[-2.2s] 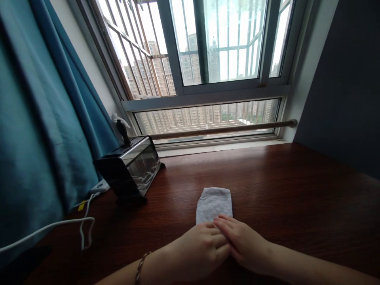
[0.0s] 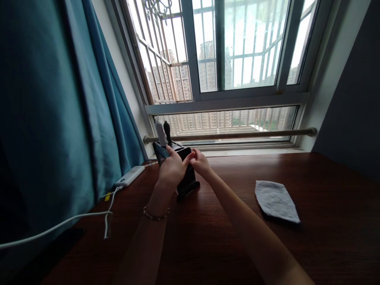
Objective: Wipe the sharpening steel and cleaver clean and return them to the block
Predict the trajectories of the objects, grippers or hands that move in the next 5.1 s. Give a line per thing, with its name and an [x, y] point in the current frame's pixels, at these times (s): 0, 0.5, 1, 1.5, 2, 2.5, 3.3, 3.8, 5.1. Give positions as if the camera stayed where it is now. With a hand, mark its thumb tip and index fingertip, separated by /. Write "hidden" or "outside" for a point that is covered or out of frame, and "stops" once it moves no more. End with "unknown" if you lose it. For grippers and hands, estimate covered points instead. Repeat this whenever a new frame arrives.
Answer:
black knife block: [180, 169] [204, 174] [232, 167] [235, 163] [237, 164] [240, 161] stops
grey and black cloth: [277, 201] [277, 201] [277, 201] [277, 201] [277, 201] [271, 193] stops
black-handled sharpening steel: [167, 132] [195, 131] [231, 126] [232, 125] [234, 125] [234, 125] [232, 126] hidden [242, 139]
right hand: [189, 160]/[189, 150] [210, 161]/[214, 151] [238, 161]/[244, 148] [240, 157]/[245, 145] [251, 159]/[257, 147] [258, 198]/[258, 188] [259, 196]/[258, 187] [259, 197]/[258, 188] [273, 179]/[265, 185]

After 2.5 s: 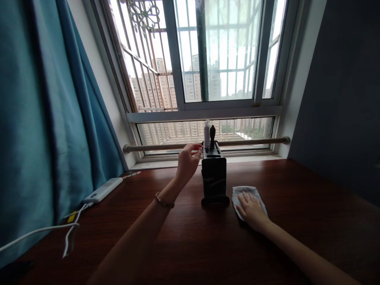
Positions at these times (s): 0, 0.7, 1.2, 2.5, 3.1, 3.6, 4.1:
grey and black cloth: [249, 203] [251, 204] [251, 203] [246, 204] [234, 214] [202, 201] [232, 171]
black-handled sharpening steel: [213, 137] [213, 137] hidden [217, 151] [201, 185] [223, 188] [244, 159]
left hand: [202, 149]/[203, 148] [217, 134]/[213, 129] unknown
right hand: [238, 208]/[239, 197] [239, 206]/[239, 197] [239, 206]/[238, 197] [248, 189]/[241, 195] [239, 201]/[232, 198] [211, 199]/[212, 184] [237, 162]/[236, 161]

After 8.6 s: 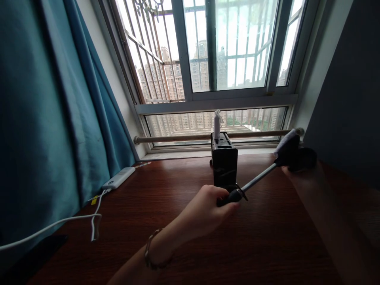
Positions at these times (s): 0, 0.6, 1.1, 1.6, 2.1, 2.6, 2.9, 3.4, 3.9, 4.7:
grey and black cloth: [294, 152] [301, 154] [293, 150] [279, 155] [275, 157] [252, 169] [250, 170] [245, 174] [240, 174] [233, 176]
black-handled sharpening steel: [252, 183] [254, 184] [252, 184] [247, 179] [251, 183] [248, 177] [246, 179] [245, 175] [243, 172] [239, 169]
left hand: [240, 204]/[231, 214] [236, 202]/[230, 206] [240, 194]/[233, 212] [232, 196]/[226, 200] [244, 199]/[235, 209] [237, 196]/[231, 203] [242, 190]/[235, 205] [239, 187]/[235, 202] [232, 191]/[226, 198] [225, 189]/[222, 191]
right hand: [299, 145]/[297, 135] [310, 146]/[309, 135] [307, 144]/[301, 139] [291, 148]/[285, 150] [288, 147]/[281, 149] [261, 156]/[256, 167] [259, 157]/[255, 169] [253, 162]/[244, 168] [244, 162]/[238, 171] [231, 171]/[228, 170]

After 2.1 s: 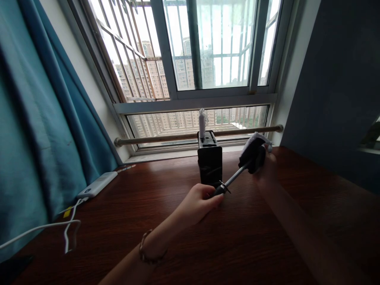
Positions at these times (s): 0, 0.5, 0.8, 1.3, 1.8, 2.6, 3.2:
grey and black cloth: [254, 153] [234, 166] [231, 167] [227, 172] [222, 172] [215, 174] [221, 173]
black-handled sharpening steel: [232, 180] [230, 174] [227, 176] [225, 172] [226, 169] [222, 167] [221, 169]
left hand: [225, 195]/[217, 206] [220, 193]/[215, 200] [223, 187]/[217, 202] [220, 184]/[216, 200] [215, 189]/[209, 196] [208, 187]/[206, 190] [216, 181]/[212, 197]
right hand: [265, 143]/[260, 145] [241, 153]/[237, 163] [239, 154]/[236, 166] [232, 159]/[226, 166] [225, 159]/[221, 169] [213, 169]/[211, 169] [218, 166]/[216, 164]

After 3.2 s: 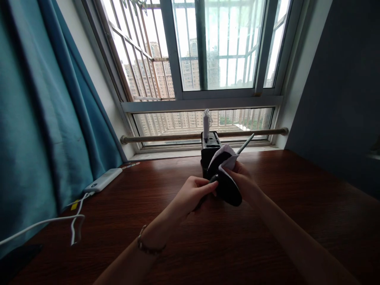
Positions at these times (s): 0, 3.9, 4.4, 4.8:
black-handled sharpening steel: [224, 169] [236, 177] stops
left hand: [219, 182]/[215, 197] [222, 191]/[220, 206] [222, 189]/[223, 206] [222, 199]/[215, 206]

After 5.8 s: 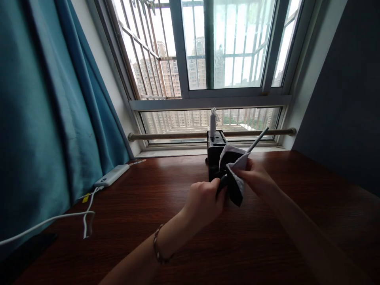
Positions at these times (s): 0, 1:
left hand: [224, 188]/[221, 191] [226, 181]/[228, 197]
right hand: [230, 170]/[230, 164] [233, 177]/[232, 173]

